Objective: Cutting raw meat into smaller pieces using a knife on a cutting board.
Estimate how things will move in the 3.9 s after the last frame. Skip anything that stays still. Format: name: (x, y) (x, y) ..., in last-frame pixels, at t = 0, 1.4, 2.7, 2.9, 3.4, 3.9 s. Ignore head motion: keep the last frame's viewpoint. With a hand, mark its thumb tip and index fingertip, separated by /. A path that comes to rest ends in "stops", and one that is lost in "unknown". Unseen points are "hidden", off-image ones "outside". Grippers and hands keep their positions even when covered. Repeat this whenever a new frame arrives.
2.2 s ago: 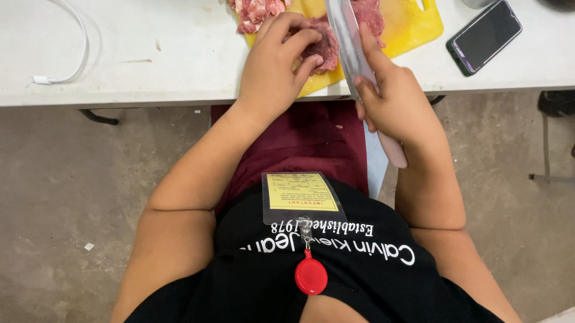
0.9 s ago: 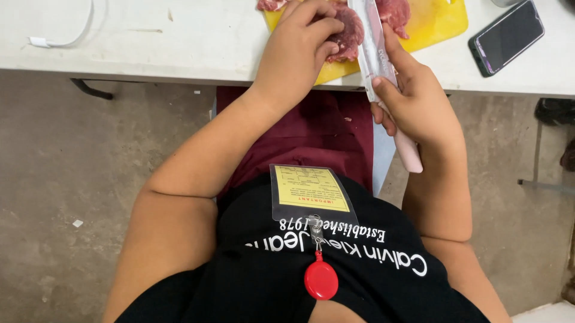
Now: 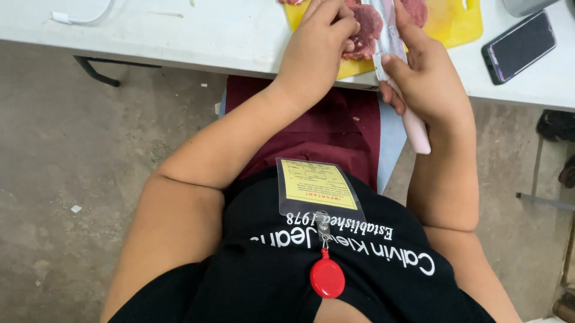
kitchen knife with pale pink handle: (394, 61) (388, 61) (376, 80) (371, 78) (388, 83) (375, 77)
chunk of raw red meat: (362, 31) (359, 32) (348, 28) (349, 22) (352, 21) (341, 18)
left hand: (343, 38)/(351, 33) (338, 37)/(341, 42) (312, 19)/(324, 25) (312, 16)/(324, 12) outside/(332, 19) (310, 6)/(318, 8)
right hand: (386, 60)/(389, 3) (382, 57)/(366, 13) (373, 84)/(372, 24) (372, 88)/(372, 31) (388, 96)/(393, 37) (376, 80)/(378, 22)

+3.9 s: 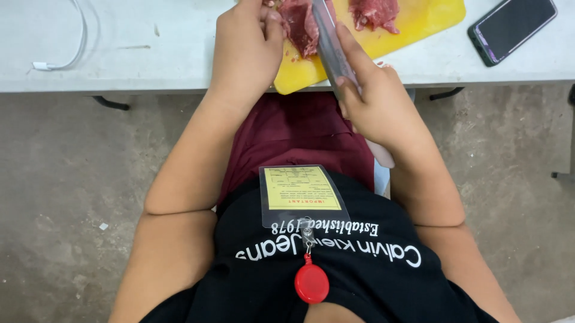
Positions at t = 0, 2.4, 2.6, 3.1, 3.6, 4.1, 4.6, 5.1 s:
kitchen knife with pale pink handle: (344, 79) (370, 90) (353, 87) (362, 84) (346, 77) (346, 70) (426, 88) (456, 72)
chunk of raw red meat: (304, 25) (325, 33) (326, 36) (329, 26) (329, 28) (335, 21) (324, 27) (324, 27)
thin slice of raw meat: hidden hidden hidden (308, 39) (299, 43) (294, 43) (323, 18) outside
left hand: (271, 18)/(279, 19) (299, 23)/(296, 39) (294, 22)/(302, 46) (299, 40)/(306, 34) (297, 44)/(304, 31) (291, 52)/(294, 32) unknown
right hand: (345, 82)/(339, 24) (374, 101)/(357, 50) (368, 115)/(349, 63) (376, 102)/(363, 50) (359, 91)/(345, 39) (358, 82)/(341, 29) (426, 97)/(425, 33) (459, 76)/(485, 12)

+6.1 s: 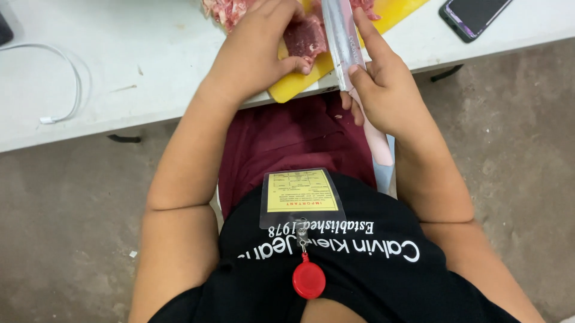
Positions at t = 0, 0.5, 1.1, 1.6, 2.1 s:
kitchen knife with pale pink handle: (353, 72) (350, 58) (346, 53) stops
left hand: (308, 72)/(299, 28) (305, 57)/(306, 33) stops
right hand: (355, 68)/(354, 10) (348, 51)/(331, 9) (344, 50)/(327, 2) (342, 49)/(319, 19) (340, 51)/(320, 33)

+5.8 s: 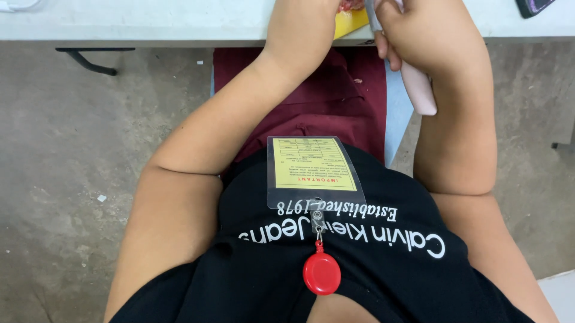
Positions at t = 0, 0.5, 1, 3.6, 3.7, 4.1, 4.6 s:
kitchen knife with pale pink handle: (388, 22) (388, 20) (397, 19) (393, 44) (403, 43) (402, 37) (389, 50)
right hand: (394, 14)/(390, 47) (390, 14)/(388, 39) (400, 15)/outside (391, 46)/outside (397, 47)/outside (399, 44)/outside (403, 69)/outside

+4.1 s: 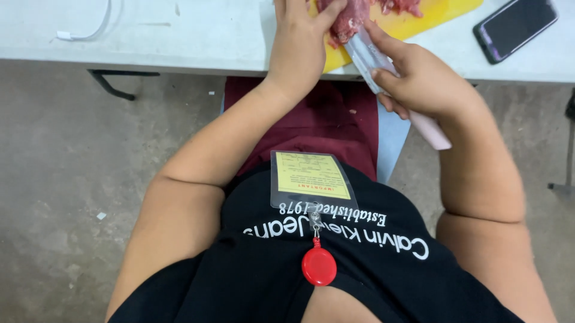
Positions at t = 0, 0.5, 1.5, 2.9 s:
kitchen knife with pale pink handle: (382, 72) (371, 80) (358, 57) (480, 77)
chunk of raw red meat: (347, 18) (353, 5) (350, 16) (329, 9)
thin slice of raw meat: hidden (325, 19) (322, 27) outside
left hand: (318, 20)/outside (303, 22)/outside (311, 24)/(321, 16) (333, 26)/outside
right hand: (380, 76)/(363, 19) (383, 95)/(368, 39) (375, 74)/(360, 15) (473, 73)/(517, 19)

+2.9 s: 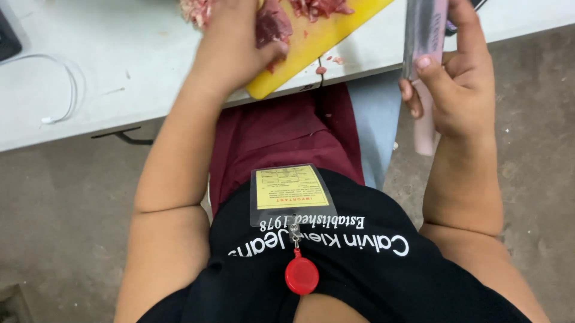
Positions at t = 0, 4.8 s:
kitchen knife with pale pink handle: (424, 58) (361, 93)
right hand: (415, 57)/outside (343, 69)/(345, 78)

